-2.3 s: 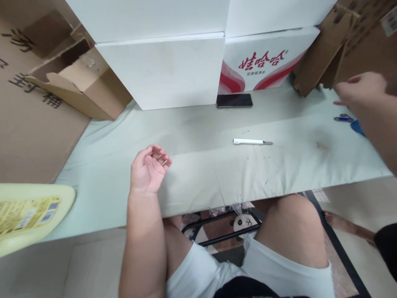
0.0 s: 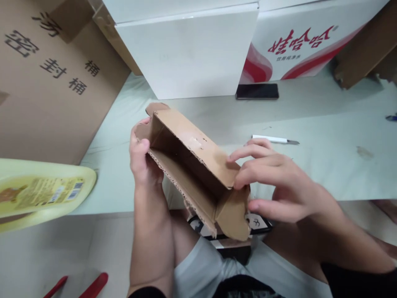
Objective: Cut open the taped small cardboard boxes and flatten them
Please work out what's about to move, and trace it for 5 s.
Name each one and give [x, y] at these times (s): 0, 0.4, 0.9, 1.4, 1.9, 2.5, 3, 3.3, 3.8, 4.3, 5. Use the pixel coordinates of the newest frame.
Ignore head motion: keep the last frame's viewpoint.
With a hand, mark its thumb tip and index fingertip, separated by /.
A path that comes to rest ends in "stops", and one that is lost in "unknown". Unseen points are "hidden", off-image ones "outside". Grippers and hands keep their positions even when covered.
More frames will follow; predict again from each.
small brown cardboard box with shiny tape: [195, 170] [204, 147] [205, 140] [206, 138] [204, 146] [205, 144] [197, 125] [217, 120] [228, 132] [222, 139] [221, 141]
left hand: [145, 139]/[149, 123] [144, 139]/[159, 126] [136, 136]/[174, 131] [162, 133]/[172, 130] [176, 135]/[165, 121] [170, 135]/[169, 125] unknown
right hand: [242, 206]/[240, 194] [258, 172]/[248, 167] [246, 158]/[226, 133] [234, 158]/[253, 128] [240, 162]/[228, 156] [250, 150]/[237, 133] [254, 154]/[249, 117] [252, 164]/[258, 114] [264, 153]/[245, 127] [245, 158]/[230, 138] [268, 139]/[261, 135]

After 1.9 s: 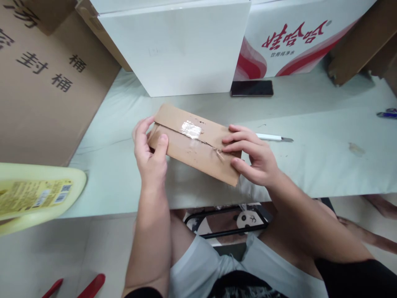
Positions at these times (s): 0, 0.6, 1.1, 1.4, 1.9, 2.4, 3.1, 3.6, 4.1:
small brown cardboard box with shiny tape: [195, 145] [198, 144] [196, 122] [219, 117] [233, 128] [231, 136] [221, 141] [223, 139] [216, 140]
white utility knife: [273, 137] [273, 137] [273, 137] [273, 137] [273, 137] [273, 137] [262, 134] [305, 120] [248, 150]
right hand: [232, 162]/[221, 155] [242, 148]/[229, 131] [246, 153]/[241, 115] [244, 164]/[250, 111] [256, 152]/[237, 125] [237, 157]/[222, 137] [262, 137]/[256, 133] [293, 124]/[313, 130] [244, 158]/[250, 159]

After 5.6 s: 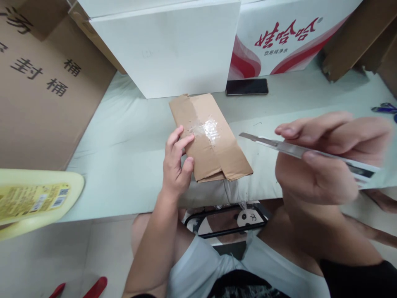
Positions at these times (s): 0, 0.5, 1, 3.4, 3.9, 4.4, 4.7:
small brown cardboard box with shiny tape: [210, 139] [204, 133] [180, 124] [203, 123] [197, 121] [194, 137] [205, 145]
white utility knife: [307, 155] [248, 163] [250, 145] [256, 152] stops
left hand: [193, 161]/[193, 138] [218, 179]/[188, 132] [152, 144]/[150, 132] unknown
right hand: [264, 159]/[267, 155] [219, 171]/[222, 142] [231, 144]/[232, 133] [244, 159]/[238, 138] [233, 162]/[231, 139] [264, 143]/[252, 135] [255, 155]/[243, 139]

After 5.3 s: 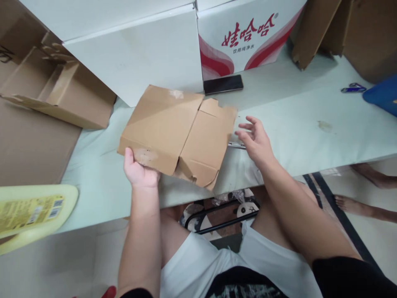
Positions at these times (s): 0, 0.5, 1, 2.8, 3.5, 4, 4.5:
small brown cardboard box: [335, 30] [335, 30] [335, 30] [335, 30] [335, 30] outside [334, 2]
small brown cardboard box with shiny tape: [177, 137] [184, 123] [187, 111] [370, 6] [347, 13] outside [341, 4]
flattened brown cardboard box: [311, 33] [311, 33] [311, 33] [311, 33] [311, 33] outside [321, 1]
left hand: [125, 146]/[137, 138] [139, 145]/[154, 138] [146, 142]/[149, 140] [185, 152]/[182, 162] stops
right hand: [235, 132]/[242, 117] [227, 138]/[224, 131] [233, 152]/[226, 143] [354, 42]/[369, 18] [331, 52]/[337, 42] [327, 46]/[331, 37] [307, 53]/[321, 38]

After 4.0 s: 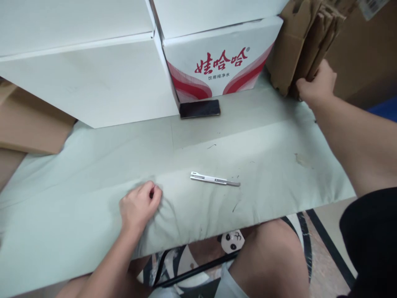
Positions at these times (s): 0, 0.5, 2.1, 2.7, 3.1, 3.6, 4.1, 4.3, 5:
small brown cardboard box: [313, 46] [301, 49] [304, 49] [297, 49] [295, 50] [300, 52] [304, 54] [301, 61] [301, 61]
small brown cardboard box with shiny tape: [326, 43] [309, 46] [321, 40] [305, 46] [302, 50] [308, 52] [318, 55] [315, 64] [315, 64]
flattened brown cardboard box: [292, 48] [285, 50] [287, 47] [285, 49] [284, 50] [287, 52] [287, 52] [282, 59] [282, 59]
left hand: [153, 188]/[150, 199] [153, 188]/[150, 198] [154, 187]/[153, 196] [154, 188]/[152, 196] [154, 187]/[153, 196] [154, 187]/[153, 197] [155, 187]/[154, 194] [155, 187]/[155, 194] [113, 188]/[112, 201]
right hand: [300, 82]/[303, 73] [283, 86]/[294, 73] [274, 102]/[294, 86] [274, 92]/[294, 64] [285, 93]/[297, 72] [282, 104]/[299, 81] [289, 110]/[310, 87] [285, 114]/[301, 92] [158, 154]/[136, 149]

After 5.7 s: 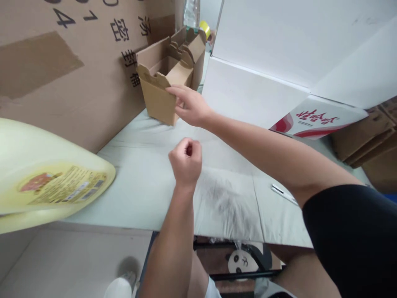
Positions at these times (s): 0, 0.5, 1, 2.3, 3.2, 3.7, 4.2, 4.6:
small brown cardboard box: [164, 83] [236, 181] [231, 190] [246, 158] [246, 155] [241, 157] [239, 160] [227, 143]
left hand: [195, 143]/[195, 154] [198, 137]/[201, 133] [246, 147]/[240, 146] [257, 161]/[255, 154] [272, 164]/[255, 169] [258, 161]/[241, 137] [259, 172]/[248, 148] [244, 163]/[223, 143]
right hand: [178, 108]/[163, 94] [312, 204]/[314, 212] [340, 244]/[327, 237] [326, 183]/[320, 158] [325, 180]/[295, 171] [298, 176]/[327, 155] [308, 181]/[296, 164] [293, 165]/[271, 160]

